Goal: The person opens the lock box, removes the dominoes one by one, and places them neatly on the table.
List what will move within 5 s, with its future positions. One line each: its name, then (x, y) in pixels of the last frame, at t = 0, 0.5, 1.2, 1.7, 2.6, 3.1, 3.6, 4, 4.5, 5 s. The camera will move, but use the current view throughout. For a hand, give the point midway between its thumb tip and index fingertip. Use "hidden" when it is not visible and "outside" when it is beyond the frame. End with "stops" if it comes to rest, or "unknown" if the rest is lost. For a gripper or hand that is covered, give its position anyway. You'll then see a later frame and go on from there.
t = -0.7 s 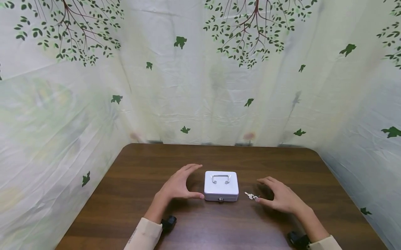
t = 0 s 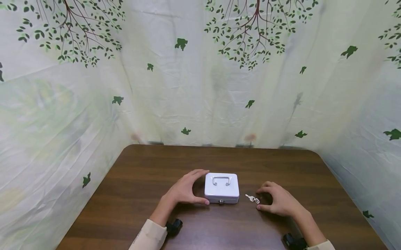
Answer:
small silver keys on a ring: (253, 199) (253, 199) (252, 198) (252, 198) (253, 192) (251, 194) (247, 191) (244, 194) (240, 191) (236, 189)
right hand: (250, 200) (250, 200) (248, 200) (249, 199) (248, 189) (244, 189) (240, 190) (237, 195) (235, 193) (232, 193)

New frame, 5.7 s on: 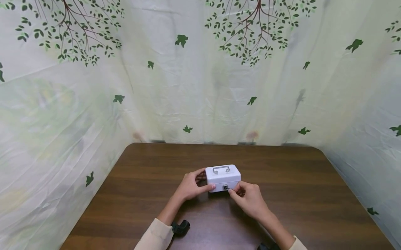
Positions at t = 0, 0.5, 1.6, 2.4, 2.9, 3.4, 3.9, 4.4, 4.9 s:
right hand: (226, 193) (223, 194) (222, 195) (219, 195) (218, 194) (218, 194) (217, 194) stops

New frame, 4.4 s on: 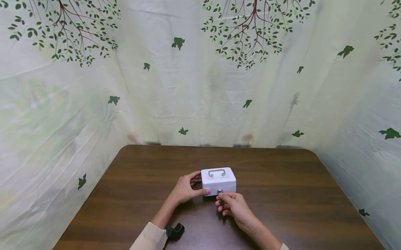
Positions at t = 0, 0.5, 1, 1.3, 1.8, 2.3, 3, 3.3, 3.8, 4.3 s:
small silver keys on a ring: (220, 194) (219, 195) (218, 195) (218, 196) (218, 205) stops
right hand: (211, 196) (210, 196) (210, 196) (212, 196) (222, 194) (227, 188) (225, 188) (225, 187) stops

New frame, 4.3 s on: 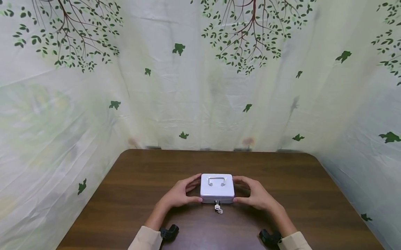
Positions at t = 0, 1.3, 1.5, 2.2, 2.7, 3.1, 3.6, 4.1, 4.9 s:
left hand: (197, 186) (196, 185) (197, 185) (196, 181) (196, 179) (197, 177) (196, 175) (196, 175) (199, 183)
right hand: (227, 189) (227, 187) (227, 187) (228, 183) (228, 180) stops

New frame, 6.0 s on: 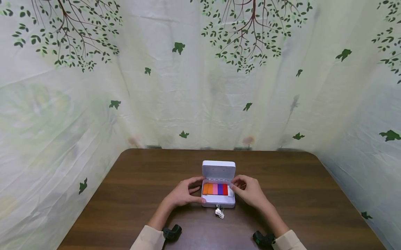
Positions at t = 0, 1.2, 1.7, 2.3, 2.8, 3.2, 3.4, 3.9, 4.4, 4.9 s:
white domino: (230, 190) (230, 190) (230, 190) (229, 191) (229, 190) (229, 187) (230, 185) (231, 185) (236, 184) (239, 185)
right hand: (226, 186) (222, 190) (221, 192) (221, 193) (221, 190) (222, 188) (223, 187) (224, 186) (228, 185) (232, 186)

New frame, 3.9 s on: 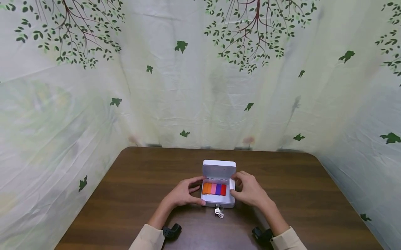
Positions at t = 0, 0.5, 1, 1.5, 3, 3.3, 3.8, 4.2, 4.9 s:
white domino: (232, 185) (237, 184) (239, 185) (243, 188) stops
right hand: (225, 185) (229, 185) (232, 186) (235, 189) (237, 189) (237, 189) (231, 185) (227, 188) (223, 189)

